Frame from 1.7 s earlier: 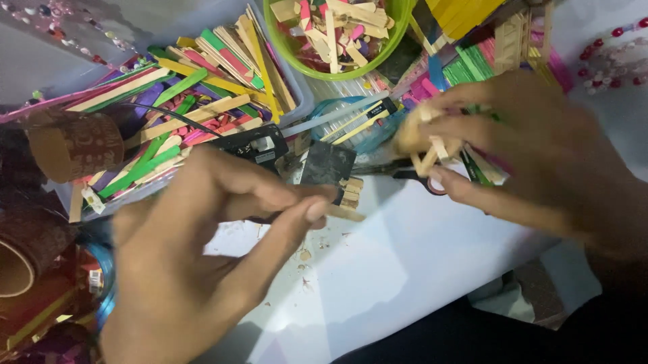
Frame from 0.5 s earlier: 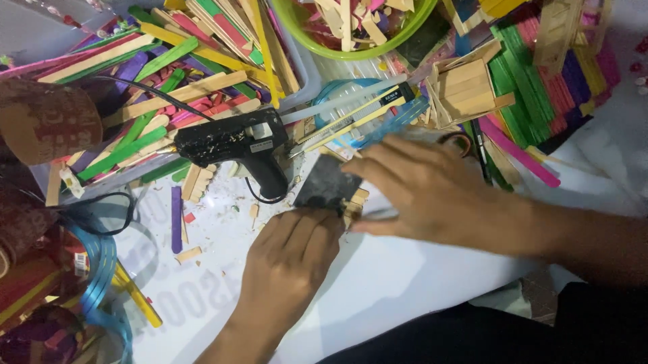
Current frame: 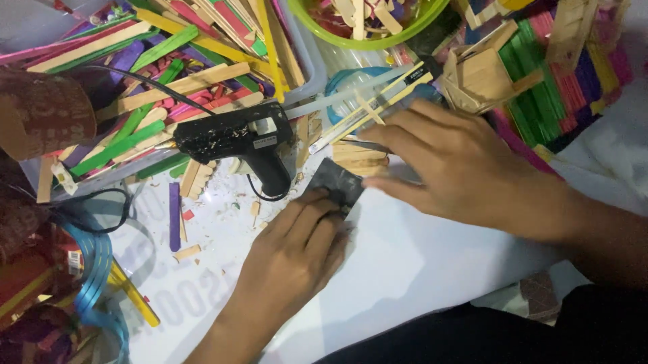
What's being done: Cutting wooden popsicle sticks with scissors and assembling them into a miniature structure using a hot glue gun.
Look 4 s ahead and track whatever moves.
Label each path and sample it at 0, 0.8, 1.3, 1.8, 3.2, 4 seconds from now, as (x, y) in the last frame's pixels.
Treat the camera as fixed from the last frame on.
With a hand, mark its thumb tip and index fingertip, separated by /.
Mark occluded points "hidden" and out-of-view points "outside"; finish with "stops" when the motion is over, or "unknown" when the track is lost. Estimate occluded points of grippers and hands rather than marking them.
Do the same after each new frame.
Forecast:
wooden popsicle-stick frame structure: (481, 78) (481, 78) (481, 78) (481, 78) (481, 78) (454, 150)
plain popsicle stick with angled tip: (371, 111) (350, 182) (348, 183) (349, 184) (392, 223) (542, 201)
left hand: (348, 232)/(335, 222) (349, 217)/(340, 203) (348, 219)/(340, 201) (345, 217)/(342, 199) (346, 236)/(346, 216) (378, 260)/(358, 208)
right hand: (367, 174)/(365, 137) (391, 187)/(369, 178) (395, 204)/(361, 180) (393, 205)/(358, 181) (383, 236)/(362, 221) (484, 199)/(489, 171)

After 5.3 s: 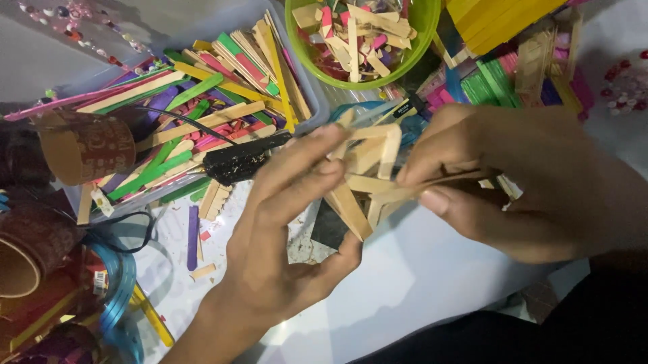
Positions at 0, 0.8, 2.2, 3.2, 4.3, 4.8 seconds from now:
wooden popsicle-stick frame structure: (364, 177) (372, 196) (357, 201) (338, 192) (354, 203) (359, 202)
plain popsicle stick with angled tip: (430, 185) (494, 241) (374, 225) (373, 217) (391, 218) (395, 214)
left hand: (362, 226)/(334, 172) (355, 230)/(339, 184) (350, 242)/(372, 180) (309, 232)/(313, 166) (326, 257)/(345, 172) (331, 257)/(342, 184)
right hand: (434, 190)/(411, 181) (415, 247)/(406, 198) (415, 232)/(392, 210) (411, 227)/(399, 210) (394, 230)/(416, 211) (403, 219)/(413, 204)

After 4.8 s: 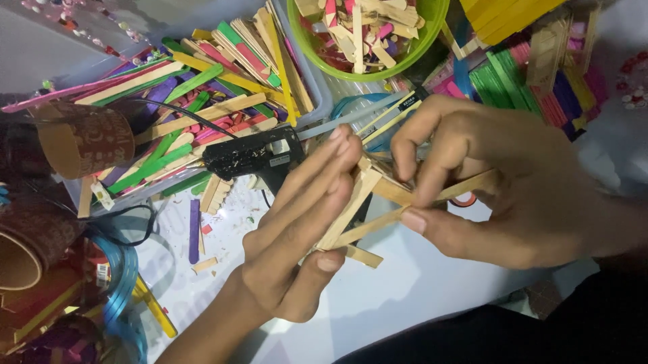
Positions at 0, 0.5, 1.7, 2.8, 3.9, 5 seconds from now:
wooden popsicle-stick frame structure: (362, 202) (363, 203) (341, 194) (354, 199) (357, 203) (364, 205)
plain popsicle stick with angled tip: (400, 213) (400, 215) (381, 214) (361, 221) (360, 229) (366, 231)
left hand: (333, 259)/(345, 183) (335, 261)/(340, 180) (310, 240)/(322, 167) (335, 248)/(335, 163) (317, 244)/(348, 160) (333, 252)/(347, 169)
right hand: (408, 219)/(419, 204) (409, 217)/(414, 204) (404, 205)/(387, 199) (389, 220)/(370, 196) (379, 223)/(376, 205) (388, 235)/(387, 212)

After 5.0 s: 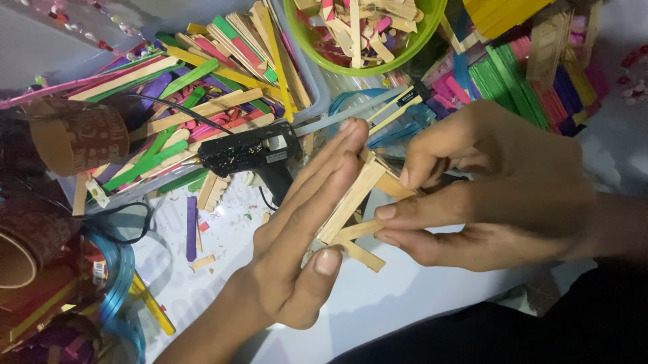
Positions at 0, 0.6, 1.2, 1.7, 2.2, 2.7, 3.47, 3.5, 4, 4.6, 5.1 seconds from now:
wooden popsicle-stick frame structure: (362, 202) (362, 203) (332, 191) (328, 190) (339, 192) (345, 189) (189, 194) (188, 197) (178, 248) (164, 311) (277, 205)
plain popsicle stick with angled tip: (364, 229) (365, 230) (373, 215) (379, 211) (385, 206) (381, 205) (384, 227) (381, 226) (327, 282) stops
black hot glue gun: (250, 152) (250, 152) (250, 152) (250, 152) (250, 152) (250, 152) (250, 152) (250, 152) (261, 154) (530, 70) (425, 251)
left hand: (331, 250)/(345, 165) (331, 253)/(349, 170) (289, 247)/(302, 160) (287, 244)/(300, 160) (307, 245)/(320, 160) (316, 240)/(327, 157) (202, 278)/(177, 180) unknown
right hand: (387, 232)/(386, 209) (385, 244)/(366, 215) (411, 202)/(406, 205) (400, 204)/(407, 198) (397, 208)/(409, 191) (392, 202)/(411, 187) (407, 219)/(401, 195) (394, 227)/(387, 208) (285, 196)/(305, 184) (404, 168)/(400, 130) (378, 220)/(366, 207)

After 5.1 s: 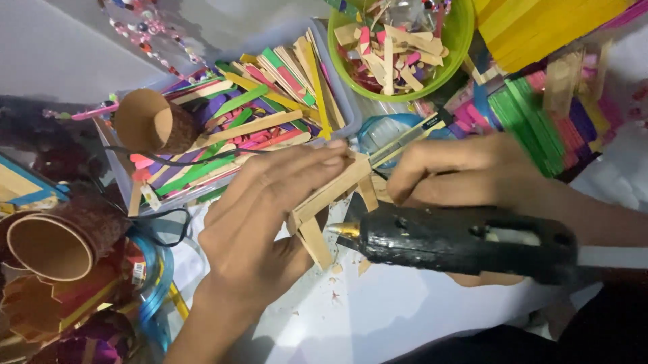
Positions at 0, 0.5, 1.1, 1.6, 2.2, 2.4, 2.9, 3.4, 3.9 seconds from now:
wooden popsicle-stick frame structure: (332, 202) (340, 202) (341, 200) (340, 199) (335, 195) (328, 194) (154, 226) (244, 187) (261, 184)
black hot glue gun: (461, 243) (435, 235) (437, 230) (438, 231) (438, 222) (456, 226) (375, 163) (457, 153) (471, 196)
left hand: (340, 207)/(335, 162) (345, 207)/(347, 164) (351, 203)/(348, 162) (343, 197)/(345, 161) (315, 177)/(337, 155) (316, 183)/(330, 154) (222, 182)/(185, 144) (257, 168)/(210, 156) (265, 160)/(242, 144)
right hand: (410, 225)/(399, 213) (403, 237)/(424, 217) (408, 188)/(431, 210) (411, 194)/(437, 212) (418, 234)/(436, 216) (421, 239)/(431, 215) (368, 206)/(352, 150) (446, 209)/(428, 164) (402, 221)/(397, 180)

